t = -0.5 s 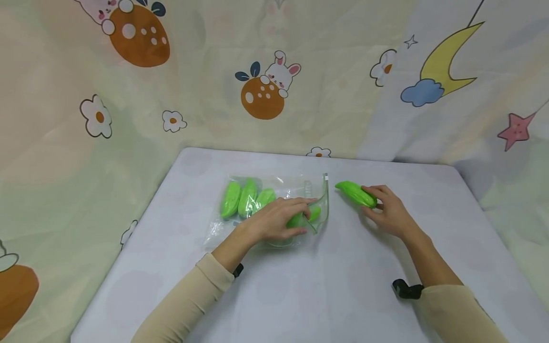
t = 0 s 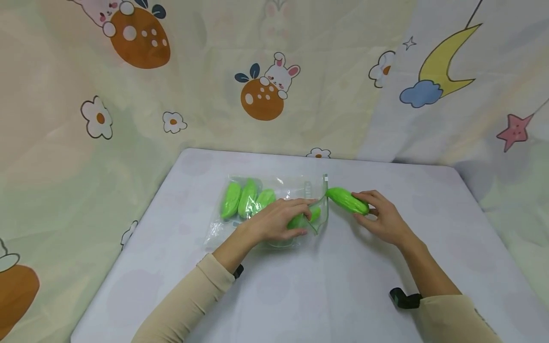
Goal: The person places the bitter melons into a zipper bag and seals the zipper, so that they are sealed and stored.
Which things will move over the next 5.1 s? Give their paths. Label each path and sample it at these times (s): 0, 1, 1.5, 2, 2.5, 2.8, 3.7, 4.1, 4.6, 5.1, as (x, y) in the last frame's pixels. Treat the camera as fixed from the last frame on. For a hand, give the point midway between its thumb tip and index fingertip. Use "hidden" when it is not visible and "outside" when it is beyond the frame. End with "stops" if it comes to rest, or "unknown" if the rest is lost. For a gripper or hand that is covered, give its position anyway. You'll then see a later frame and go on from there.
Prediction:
green bitter melon: (347, 201) (338, 212) (328, 211) (319, 210) (305, 206) stops
left hand: (310, 229) (312, 229) (312, 230) (313, 229) (314, 229) (313, 228) (311, 214) (315, 198) (325, 185) (321, 186)
right hand: (356, 206) (345, 218) (338, 214) (331, 210) (327, 208) (327, 209) (330, 246) (328, 255) (325, 260) (321, 268)

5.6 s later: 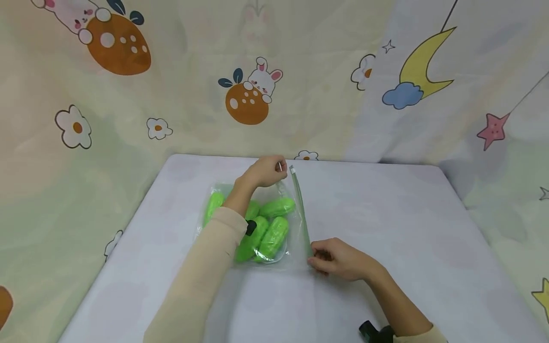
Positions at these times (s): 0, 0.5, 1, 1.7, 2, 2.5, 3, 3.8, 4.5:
green bitter melon: (278, 207) (272, 199) (279, 198) (293, 203) (294, 205) (294, 204) (293, 206) (293, 204) (291, 199)
clear zipper bag with bitter melons: (256, 222) (263, 221) (273, 226) (285, 233) (286, 234) (286, 234) (284, 235) (284, 232) (285, 228)
left hand: (287, 174) (270, 160) (267, 160) (283, 172) (285, 173) (288, 175) (285, 174) (281, 165) (281, 158)
right hand: (316, 268) (331, 244) (351, 222) (345, 209) (324, 196) (303, 172) (296, 172) (335, 196) (360, 211)

